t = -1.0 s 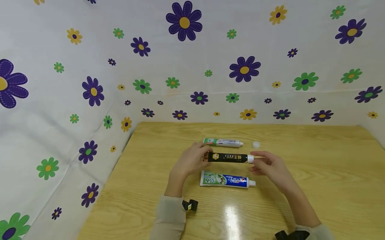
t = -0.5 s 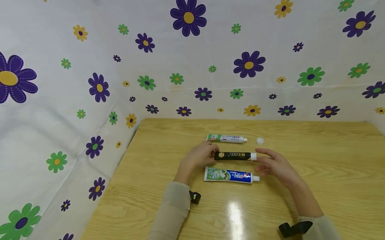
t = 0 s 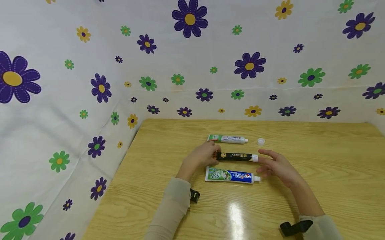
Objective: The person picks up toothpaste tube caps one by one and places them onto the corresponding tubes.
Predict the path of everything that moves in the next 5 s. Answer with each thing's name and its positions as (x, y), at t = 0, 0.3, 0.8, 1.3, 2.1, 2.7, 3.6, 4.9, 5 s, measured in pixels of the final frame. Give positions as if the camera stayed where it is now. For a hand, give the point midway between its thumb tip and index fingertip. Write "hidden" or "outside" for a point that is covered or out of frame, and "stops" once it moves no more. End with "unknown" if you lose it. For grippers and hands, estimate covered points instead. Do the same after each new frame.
left hand: (212, 155) (213, 155) (211, 155) (211, 156) (214, 145) (220, 136) (222, 137) (222, 143) (222, 143)
right hand: (248, 151) (249, 152) (250, 153) (251, 152) (257, 148) (251, 140) stops

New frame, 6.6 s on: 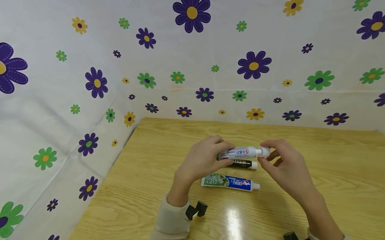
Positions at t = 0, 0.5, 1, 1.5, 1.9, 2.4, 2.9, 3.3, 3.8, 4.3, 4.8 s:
right hand: (250, 152) (247, 153) (248, 153) (248, 155) (253, 154) (253, 155) (253, 149) (253, 147) (255, 144) (254, 156) (253, 157)

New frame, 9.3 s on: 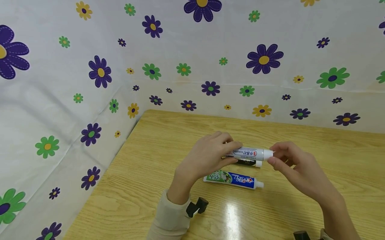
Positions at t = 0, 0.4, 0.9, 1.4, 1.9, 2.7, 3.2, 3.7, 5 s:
white and green toothpaste tube: (240, 153) (240, 153) (240, 154) (240, 155) (237, 156) (232, 158) (236, 155) (239, 151) (242, 140)
white toothpaste cap: (269, 155) (269, 156) (268, 155) (268, 158) (265, 157) (255, 167) (258, 163) (265, 156) (272, 139)
left hand: (231, 152) (232, 152) (230, 153) (230, 154) (229, 156) (222, 158) (224, 154) (227, 149) (215, 140)
right hand: (259, 154) (258, 153) (255, 151) (255, 157) (253, 157) (241, 169) (247, 164) (253, 154) (260, 136)

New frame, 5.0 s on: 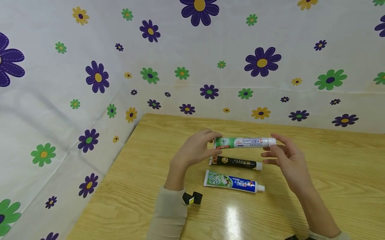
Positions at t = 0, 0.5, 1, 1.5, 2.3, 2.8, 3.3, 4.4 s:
white and green toothpaste tube: (242, 143) (240, 144) (238, 146) stops
white toothpaste cap: (272, 142) (266, 145) (260, 148) stops
left hand: (214, 143) (214, 142) (213, 144) (214, 141) (217, 143) (216, 149) (214, 157) (216, 155)
right hand: (259, 138) (254, 143) (250, 145) (249, 146) (248, 143) (248, 146) (246, 147) (249, 149)

